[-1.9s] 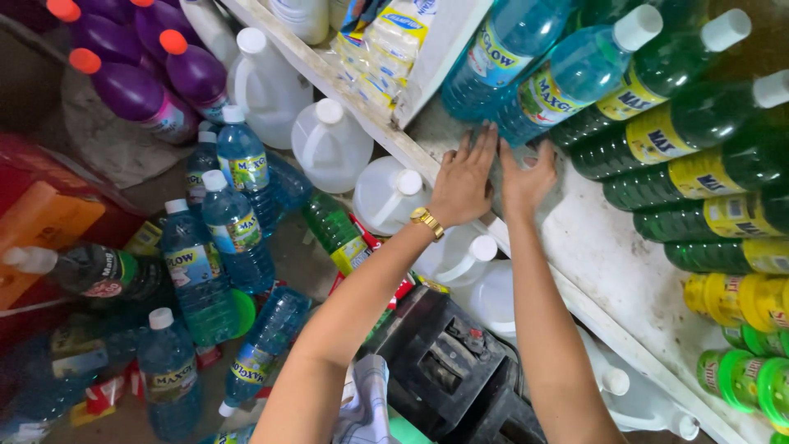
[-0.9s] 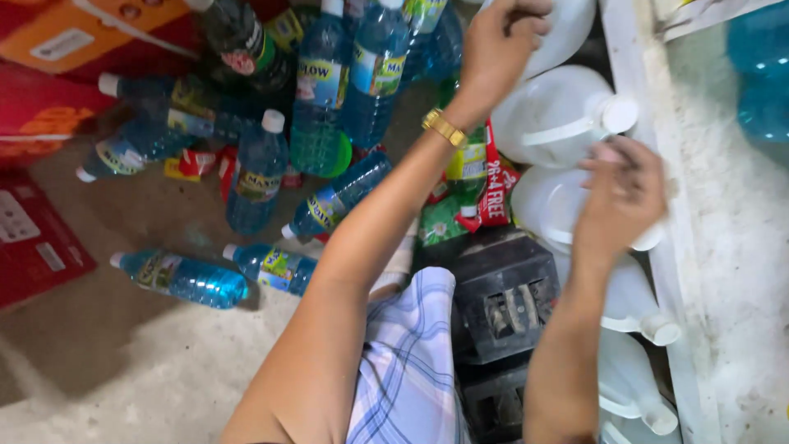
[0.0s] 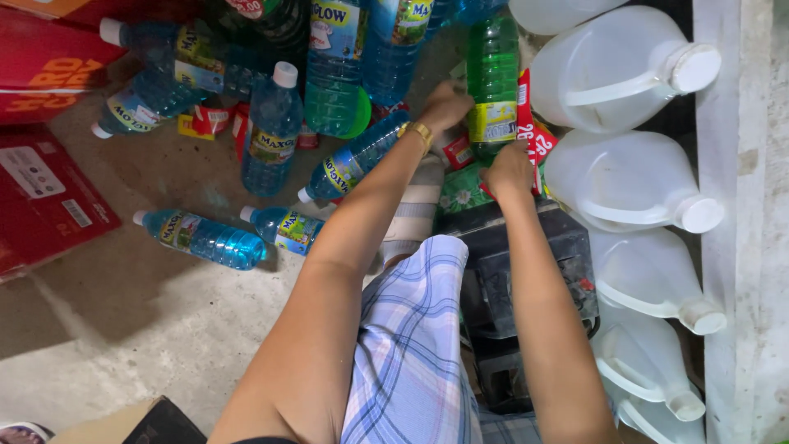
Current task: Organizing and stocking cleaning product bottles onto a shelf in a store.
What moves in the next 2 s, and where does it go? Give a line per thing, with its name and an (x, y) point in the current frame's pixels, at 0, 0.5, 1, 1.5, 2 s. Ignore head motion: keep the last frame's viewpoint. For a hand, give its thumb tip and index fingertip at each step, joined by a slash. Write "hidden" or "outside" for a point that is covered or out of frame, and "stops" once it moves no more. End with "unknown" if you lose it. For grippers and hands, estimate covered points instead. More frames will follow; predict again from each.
green dishwashing liquid bottle: (493, 89) (501, 120) (508, 110) (550, 125) outside
left hand: (470, 96)/(465, 90) (450, 89)/(495, 56) (448, 96)/(484, 58) (498, 156)/(513, 87) outside
right hand: (481, 173)/(518, 147) (513, 189)/(548, 174) (536, 150)/(566, 128) (557, 154)/(626, 113) outside

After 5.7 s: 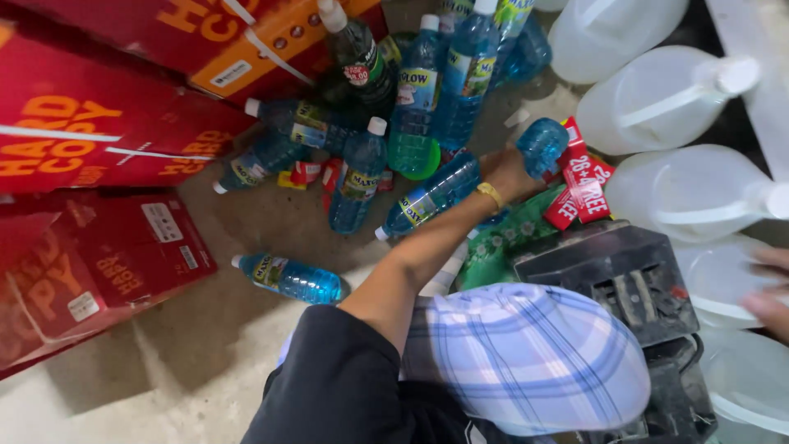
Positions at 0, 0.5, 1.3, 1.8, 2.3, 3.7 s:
round tub with green lid: (422, 160) (422, 160) (433, 158) (443, 177) (605, 132) outside
blue Maxglow bottle: (539, 148) (520, 161) stops
blue Maxglow bottle: (428, 197) (431, 196) (437, 233) stops
left hand: (547, 191)/(516, 159) (425, 201)/(423, 185) (415, 182)/(418, 178) (424, 193)/(428, 191) (560, 155)/(563, 132) outside
right hand: (730, 295)/(735, 250) (443, 167)/(453, 162) (439, 168)/(454, 173) (454, 181)/(472, 188) (626, 153)/(636, 144) outside

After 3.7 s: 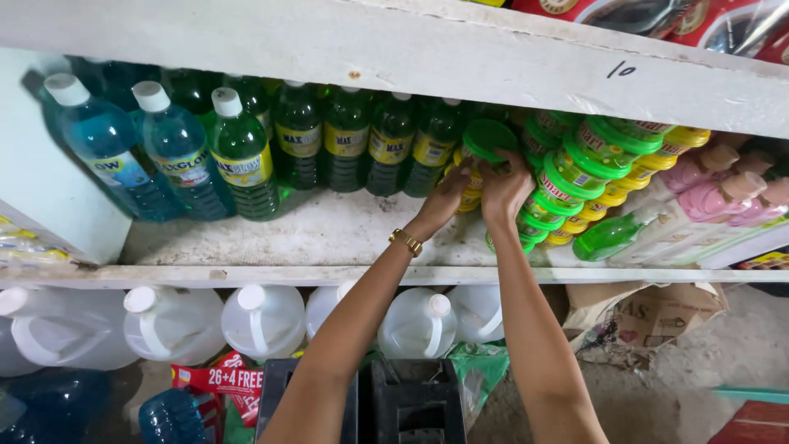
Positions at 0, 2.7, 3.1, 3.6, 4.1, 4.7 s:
round tub with green lid: (489, 142) hidden hidden hidden hidden (537, 139)
blue Maxglow bottle: hidden outside outside outside outside (358, 161)
left hand: (464, 177)/(470, 161) outside outside outside outside (356, 197)/(330, 154)
right hand: (483, 162)/(498, 152) outside outside outside outside (337, 201)/(368, 167)

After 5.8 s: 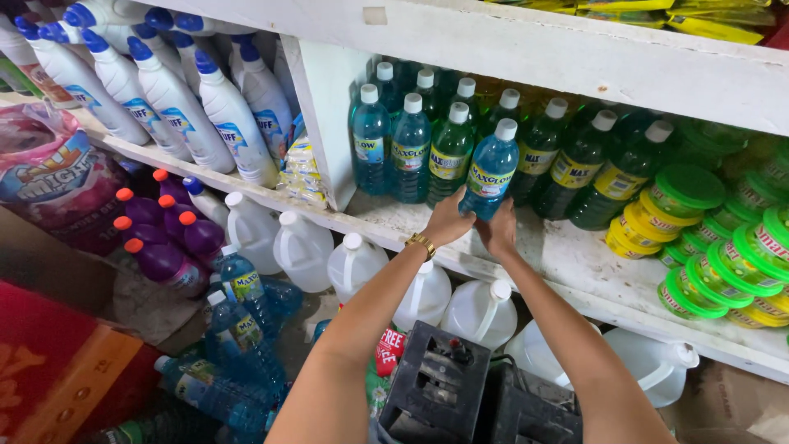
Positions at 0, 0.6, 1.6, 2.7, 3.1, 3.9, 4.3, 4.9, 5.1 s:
blue Maxglow bottle: (489, 173) (490, 170) (488, 165) (485, 158) (482, 157) (515, 162) stops
blue Maxglow bottle: (333, 391) (333, 391) (333, 391) (333, 391) (333, 391) (333, 391) (333, 391) (353, 378) (356, 379)
left hand: (474, 215)/(461, 183) (487, 199)/(498, 158) (478, 199)/(494, 163) (479, 196)/(491, 160) (472, 194)/(487, 159) unknown
right hand: (474, 213)/(499, 198) (477, 217)/(495, 206) (471, 215)/(495, 202) (471, 209)/(489, 208) (473, 216)/(488, 208) (471, 231)/(484, 228) (372, 363)/(372, 361) outside outside

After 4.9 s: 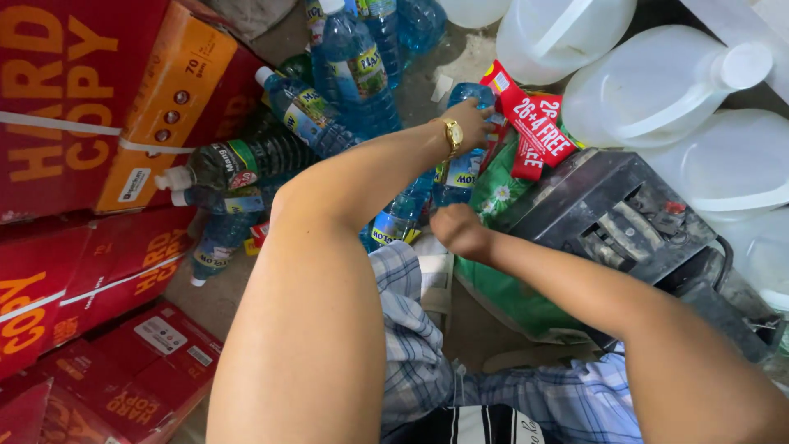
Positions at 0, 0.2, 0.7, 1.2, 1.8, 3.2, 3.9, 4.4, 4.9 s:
blue Maxglow bottle: (462, 150) (465, 152) (472, 147) (498, 145) outside outside outside outside outside
left hand: (473, 147)/(482, 151) (474, 147)/(483, 154) (464, 150)/(500, 149) (474, 176)/(499, 119) outside outside outside outside outside
right hand: (439, 230)/(440, 230) (437, 224)/(438, 226) (466, 225)/(470, 219) (541, 140)/(539, 104) (699, 96)/outside outside outside outside outside

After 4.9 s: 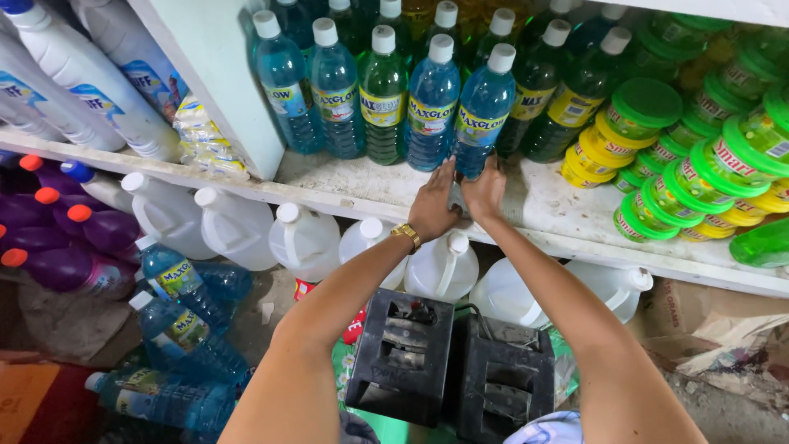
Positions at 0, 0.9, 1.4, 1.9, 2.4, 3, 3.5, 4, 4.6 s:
blue Maxglow bottle: (482, 113) (497, 109) stops
blue Maxglow bottle: (160, 402) (160, 402) (160, 402) (160, 402) (160, 402) (160, 402) (182, 401) (170, 395) (235, 298)
left hand: (458, 212)/(450, 156) (467, 208)/(456, 160) (470, 207)/(456, 159) (450, 210)/(447, 164) (311, 228)/(327, 189) (181, 434)/(171, 411) (196, 394)/(169, 425) (206, 399)/(193, 392) (251, 334)/(218, 329)
right hand: (464, 169)/(484, 151) (459, 169)/(492, 152) (462, 164)/(500, 147) (455, 171)/(484, 162) (416, 212)/(407, 209) (299, 355)/(291, 349) (264, 410)/(258, 405) (239, 416)/(221, 386) (266, 352)/(261, 304)

